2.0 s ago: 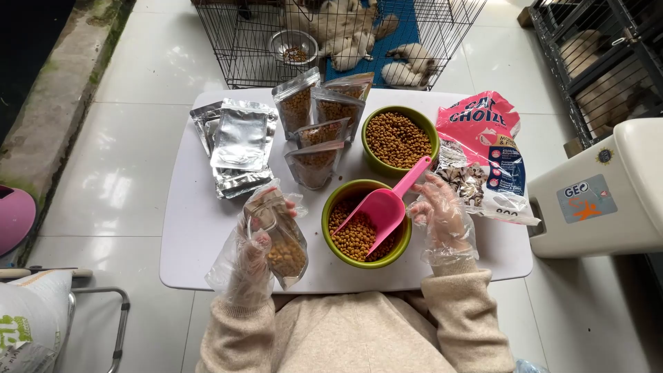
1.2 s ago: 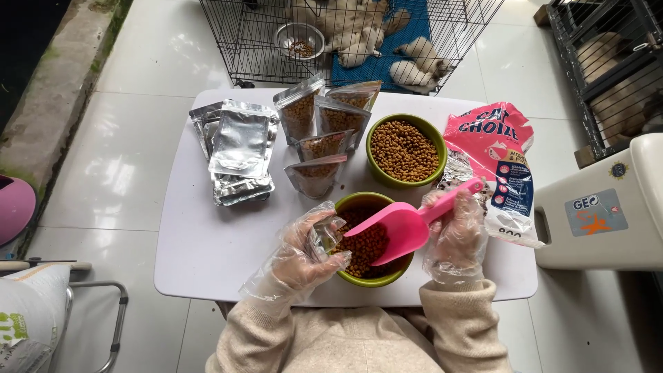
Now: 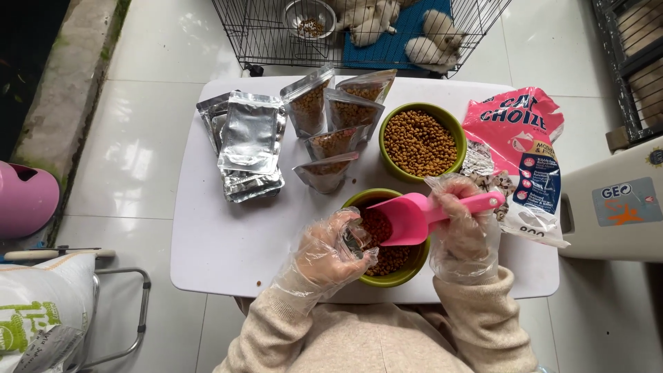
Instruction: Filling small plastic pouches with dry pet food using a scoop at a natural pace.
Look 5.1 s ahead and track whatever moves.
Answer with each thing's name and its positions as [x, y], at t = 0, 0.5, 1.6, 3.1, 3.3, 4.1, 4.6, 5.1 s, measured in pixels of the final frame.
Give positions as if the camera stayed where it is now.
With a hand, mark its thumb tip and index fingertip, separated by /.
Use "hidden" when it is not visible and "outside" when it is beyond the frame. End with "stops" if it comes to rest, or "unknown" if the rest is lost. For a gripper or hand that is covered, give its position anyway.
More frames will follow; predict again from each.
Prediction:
pink plastic scoop: [416, 216] [414, 235] [475, 229] [492, 228] [493, 229] [493, 238] [496, 240] [502, 250]
right hand: [445, 194]/[447, 193] [473, 201]/[453, 218] [569, 214]/[540, 224] [596, 222]/[556, 232] [596, 222]/[556, 232] [601, 229]/[575, 242] [601, 230]/[587, 241] [616, 246]/[593, 253]

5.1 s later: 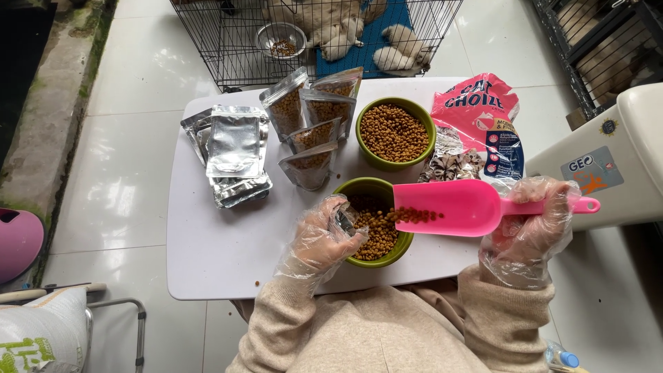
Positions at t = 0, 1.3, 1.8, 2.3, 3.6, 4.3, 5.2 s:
pink plastic scoop: [471, 207] [394, 219] [391, 228] [397, 228] [424, 217] [462, 202] [451, 194]
right hand: [562, 184]/[548, 197] [430, 177]/[421, 203] [425, 207]/[407, 222] [436, 210]/[421, 221] [486, 199]/[465, 211] [539, 172]/[525, 185] [523, 158]/[506, 176]

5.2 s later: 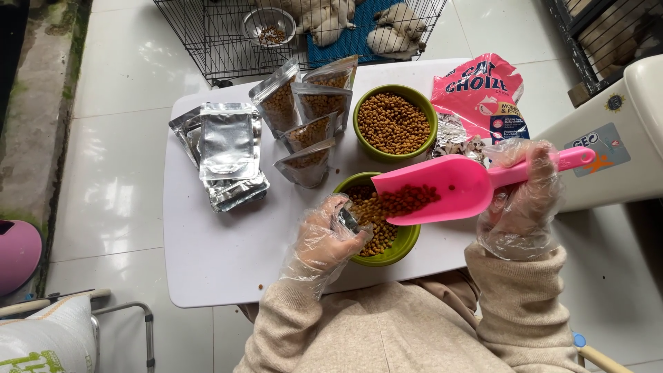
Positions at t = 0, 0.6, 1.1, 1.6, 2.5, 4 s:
pink plastic scoop: [459, 186] [412, 190] [384, 189] [390, 195] [394, 205] [449, 172]
left hand: [368, 228]/[354, 202] [372, 237]/[352, 205] [376, 239]/[359, 213] [372, 234]/[352, 207] [376, 237]/[355, 205] [372, 229]/[360, 205]
right hand: [538, 146]/[518, 165] [415, 175]/[429, 186] [386, 202]/[381, 197] [378, 181]/[379, 176] [415, 172]/[410, 179] [516, 126]/[495, 109]

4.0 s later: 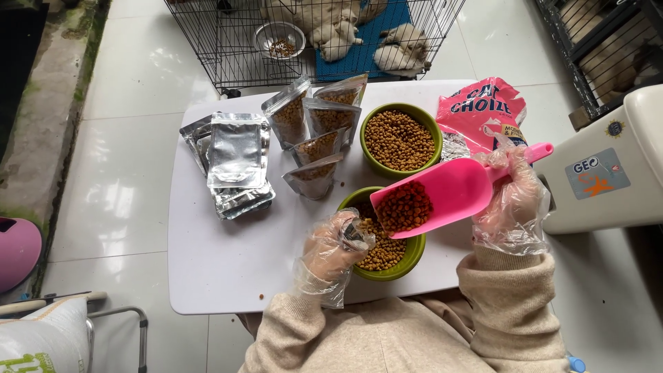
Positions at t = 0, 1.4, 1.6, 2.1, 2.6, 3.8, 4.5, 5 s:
pink plastic scoop: [452, 191] [462, 189] [461, 190] [458, 190] [461, 192] [394, 217] [398, 205] [383, 205]
left hand: [375, 243]/[364, 219] [373, 243]/[364, 219] [373, 244]/[370, 227] [373, 244]/[367, 219] [372, 247]/[366, 218] [376, 247]/[359, 222] [378, 250]/[357, 222] [372, 250]/[351, 215]
right hand: [519, 149]/[498, 132] [540, 145]/[533, 159] [537, 146]/[529, 160] [536, 147]/[524, 162] [534, 149]/[525, 160] [404, 214]/[407, 220] [411, 181]/[416, 200] [377, 193]/[389, 197]

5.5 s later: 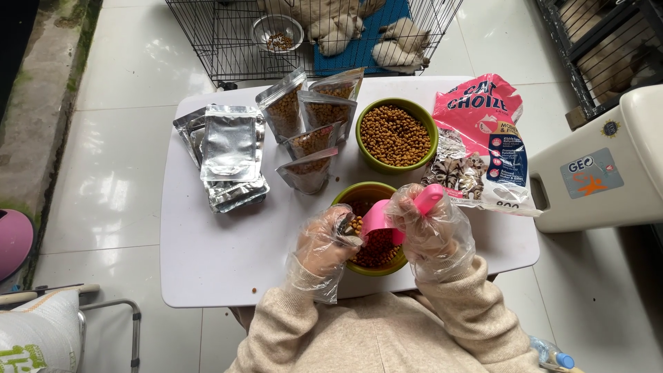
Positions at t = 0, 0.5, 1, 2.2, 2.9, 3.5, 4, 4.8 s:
pink plastic scoop: [387, 214] [403, 209] [378, 200] [383, 207] [416, 224] [386, 199] [391, 208] [421, 211]
left hand: [380, 243]/[356, 211] [377, 244]/[357, 215] [374, 246]/[355, 218] [366, 243]/[357, 217] [365, 244]/[357, 219] [368, 250]/[353, 220] [368, 244]/[358, 223] [360, 249]/[351, 225]
right hand: [396, 194]/[397, 216] [423, 186]/[439, 192] [377, 187]/[390, 199] [407, 192]/[398, 183] [429, 199]/[442, 202] [397, 180]/[406, 188] [413, 173]/[411, 183] [469, 156]/[456, 179]

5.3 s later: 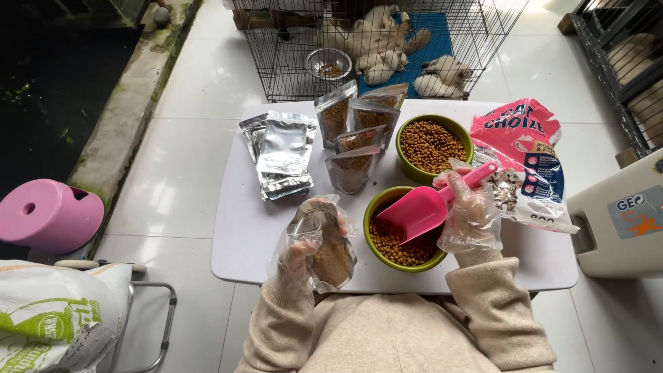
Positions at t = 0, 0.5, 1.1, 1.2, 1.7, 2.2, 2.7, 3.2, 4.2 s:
pink plastic scoop: [423, 208] [446, 179] stops
clear-front foil pouch of kibble: [325, 247] [344, 233] [396, 224] [410, 209] [405, 201] [400, 203] [403, 200] [411, 202] [404, 200]
left hand: [311, 252]/[336, 206] [309, 219]/[336, 178] [357, 204]/[381, 190] [361, 209]/[383, 186] [408, 195]/[401, 193] [410, 204]/[404, 202] [403, 222]/[399, 220] [418, 220]/[415, 219] [418, 205]/[422, 185]
right hand: [452, 170]/[460, 170] [481, 190]/[501, 187] [389, 246]/[394, 241] [398, 230]/[401, 228] [389, 207]/[395, 202] [392, 216]/[393, 205] [431, 193]/[424, 206] [410, 200]/[411, 191] [385, 223]/[391, 207]

